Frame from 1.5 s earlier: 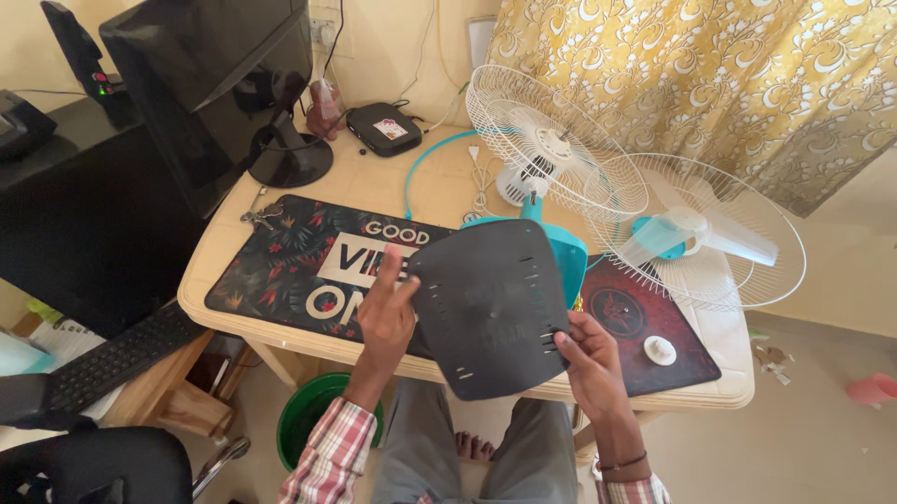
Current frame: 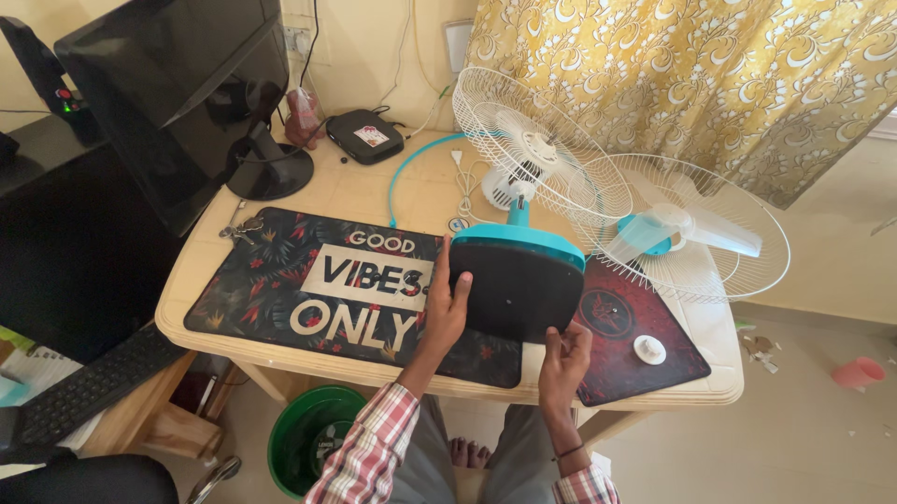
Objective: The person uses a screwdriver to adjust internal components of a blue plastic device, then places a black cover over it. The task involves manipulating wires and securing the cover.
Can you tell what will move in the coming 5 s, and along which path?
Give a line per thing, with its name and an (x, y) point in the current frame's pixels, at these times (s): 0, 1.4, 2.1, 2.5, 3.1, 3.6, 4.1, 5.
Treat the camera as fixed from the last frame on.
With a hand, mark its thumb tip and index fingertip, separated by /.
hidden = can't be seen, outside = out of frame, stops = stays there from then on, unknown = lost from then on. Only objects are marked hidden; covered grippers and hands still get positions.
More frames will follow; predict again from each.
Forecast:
left hand: (468, 273)/(446, 239) (467, 269)/(444, 237) (489, 249)/(489, 224) (486, 251)/(488, 228) (486, 247)/(481, 219) (484, 246)/(481, 221) (486, 240)/(481, 214) (485, 231)/(482, 206)
right hand: (554, 328)/(561, 323) (569, 260)/(585, 237) (562, 259)/(565, 242) (562, 261)/(564, 244) (559, 262)/(565, 247) (560, 280)/(598, 254) (565, 272)/(594, 236) (583, 250)/(580, 225)

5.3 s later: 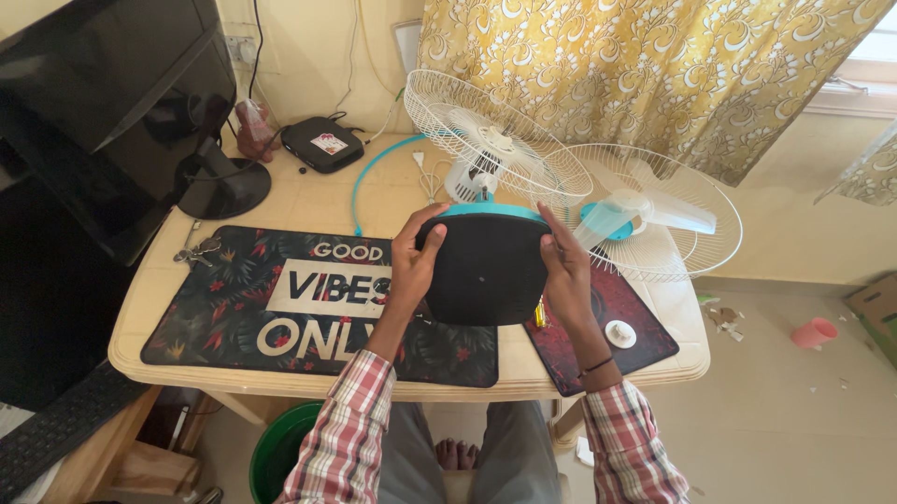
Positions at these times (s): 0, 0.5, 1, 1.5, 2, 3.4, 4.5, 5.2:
black plastic base cover: (482, 270) (482, 272) (482, 273) (480, 248) (470, 235) (473, 270) (477, 277) (482, 277)
blue and white table fan: (485, 192) (485, 191) (482, 191) (484, 171) (478, 157) (481, 195) stops
left hand: (443, 226)/(446, 207) (450, 227)/(449, 210) (448, 229)/(446, 204) (439, 199)/(436, 178) (424, 183)/(424, 169) (452, 266)/(442, 258) (450, 277)/(444, 259) (472, 261)/(442, 206)
right hand: (543, 237)/(540, 207) (545, 239)/(542, 209) (544, 239)/(541, 205) (537, 217)/(544, 179) (508, 281)/(516, 233) (511, 303)/(519, 269) (515, 255)/(530, 235) (523, 261)/(533, 244)

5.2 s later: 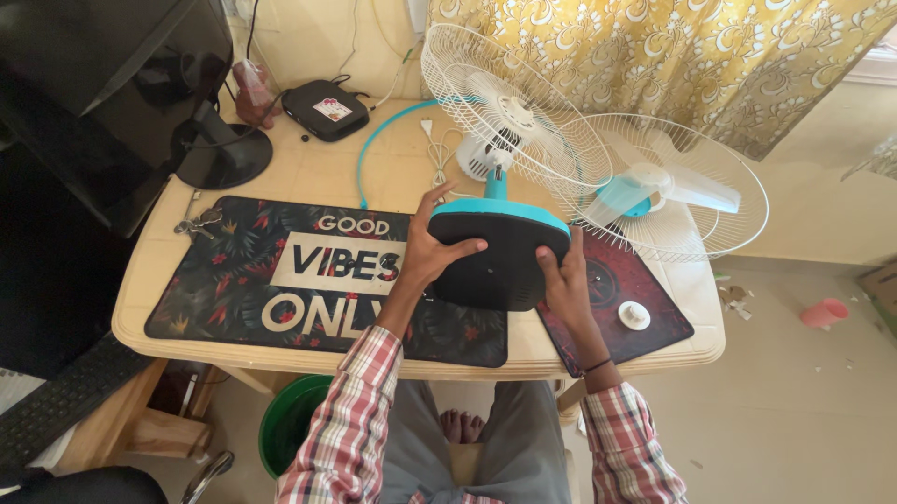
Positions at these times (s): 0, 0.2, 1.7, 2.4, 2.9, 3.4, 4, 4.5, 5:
left hand: (486, 246)/(455, 186) (485, 248)/(470, 215) (416, 240)/(408, 204) (358, 270)/(358, 259) (374, 278)/(364, 264) (390, 272)/(376, 263) (366, 263)/(359, 251) (378, 274)/(359, 251) (387, 276)/(366, 248)
right hand: (540, 247)/(551, 229) (540, 246)/(551, 228) (539, 285)/(580, 244) (460, 324)/(459, 320) (457, 321)/(456, 316) (460, 321)/(458, 316) (445, 316)/(443, 310) (388, 281)/(380, 257) (391, 282)/(389, 276)

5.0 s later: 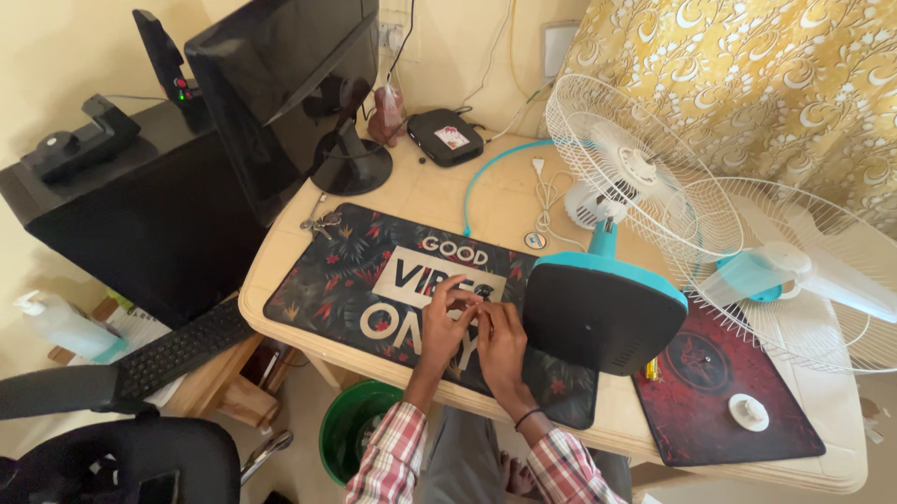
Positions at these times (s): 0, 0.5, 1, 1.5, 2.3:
small black rubber foot: hidden hidden (445, 288) (495, 314) (510, 338)
left hand: (477, 305)/(464, 274) (421, 289)/(418, 268) (449, 291)/(444, 282) (498, 323)/(494, 309) (506, 345)/(507, 333)
right hand: (482, 312)/(481, 306) (508, 345)/(506, 332) (517, 344)/(511, 342) stops

